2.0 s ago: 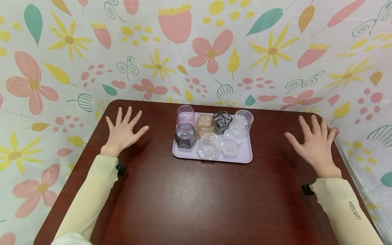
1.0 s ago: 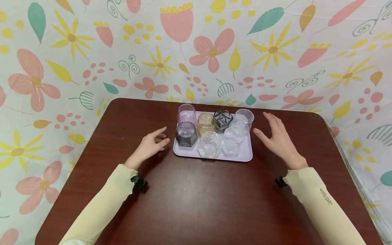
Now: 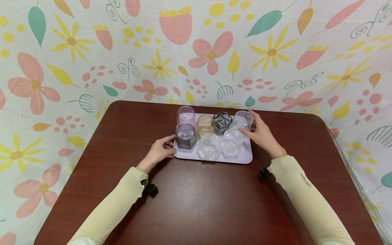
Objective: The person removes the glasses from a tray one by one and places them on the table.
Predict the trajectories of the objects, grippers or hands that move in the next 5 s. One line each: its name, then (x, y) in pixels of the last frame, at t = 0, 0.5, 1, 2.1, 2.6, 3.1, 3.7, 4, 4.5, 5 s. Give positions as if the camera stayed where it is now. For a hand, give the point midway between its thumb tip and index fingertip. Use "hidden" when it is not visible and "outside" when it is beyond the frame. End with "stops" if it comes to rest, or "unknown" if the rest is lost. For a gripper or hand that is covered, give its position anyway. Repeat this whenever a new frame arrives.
clear iridescent glass: (242, 122) (245, 121) (259, 112) (262, 111) stops
right hand: (251, 120) (254, 117) (268, 108) (272, 106) (274, 107) (274, 116) (253, 135) (244, 141) stops

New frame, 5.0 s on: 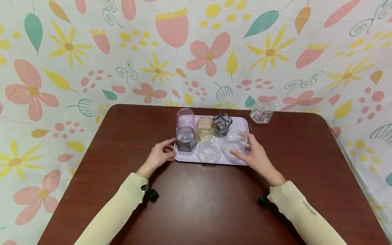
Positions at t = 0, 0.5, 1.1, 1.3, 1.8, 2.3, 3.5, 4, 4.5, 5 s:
clear faceted glass: (235, 145) (255, 139) (282, 128) (289, 124) (291, 115) (288, 113) (285, 113) stops
right hand: (242, 142) (263, 136) (292, 126) (298, 121) (300, 112) (297, 109) (300, 111) (299, 120) (273, 129) (241, 140)

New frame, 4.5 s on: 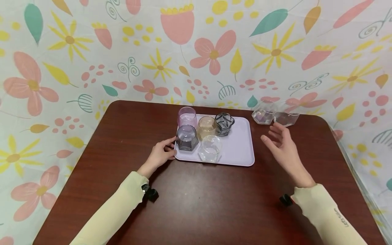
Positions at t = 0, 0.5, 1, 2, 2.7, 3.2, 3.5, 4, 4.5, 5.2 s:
gold-rimmed clear glass: (210, 149) (210, 149) (210, 148) (221, 148) (248, 145) (271, 142) (282, 141) (301, 136) (314, 130) (316, 120)
right hand: (275, 130) (243, 141) (222, 147) (229, 146) (258, 142) (280, 140) (293, 138) (312, 135) (325, 128) (328, 117)

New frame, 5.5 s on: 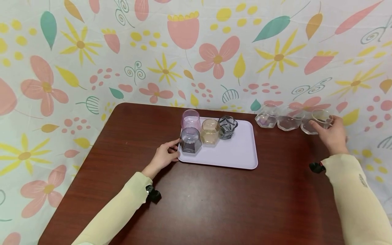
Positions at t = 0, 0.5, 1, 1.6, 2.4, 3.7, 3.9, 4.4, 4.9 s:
right hand: (330, 119) (326, 118) (327, 119) (326, 126) (290, 135) (238, 126) stops

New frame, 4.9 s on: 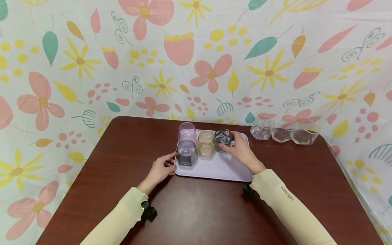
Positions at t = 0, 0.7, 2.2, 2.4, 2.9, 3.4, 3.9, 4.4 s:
dark patterned glass: (224, 140) (227, 143) (269, 147) (269, 146) (268, 148) stops
right hand: (232, 138) (236, 141) (279, 145) (279, 145) (277, 146) (276, 144) (278, 142) (257, 137)

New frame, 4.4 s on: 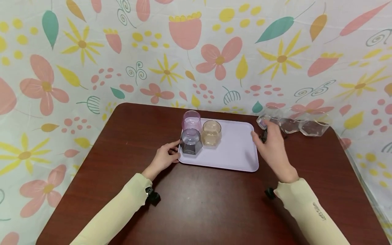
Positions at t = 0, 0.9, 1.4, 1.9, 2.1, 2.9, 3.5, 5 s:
amber glass: (211, 133) (211, 134) (211, 134) (220, 139) (225, 141) (248, 145) (263, 149) (313, 146)
right hand: (264, 127) (219, 129) (219, 130) (228, 135) (233, 137) (257, 142) (273, 146) (326, 142)

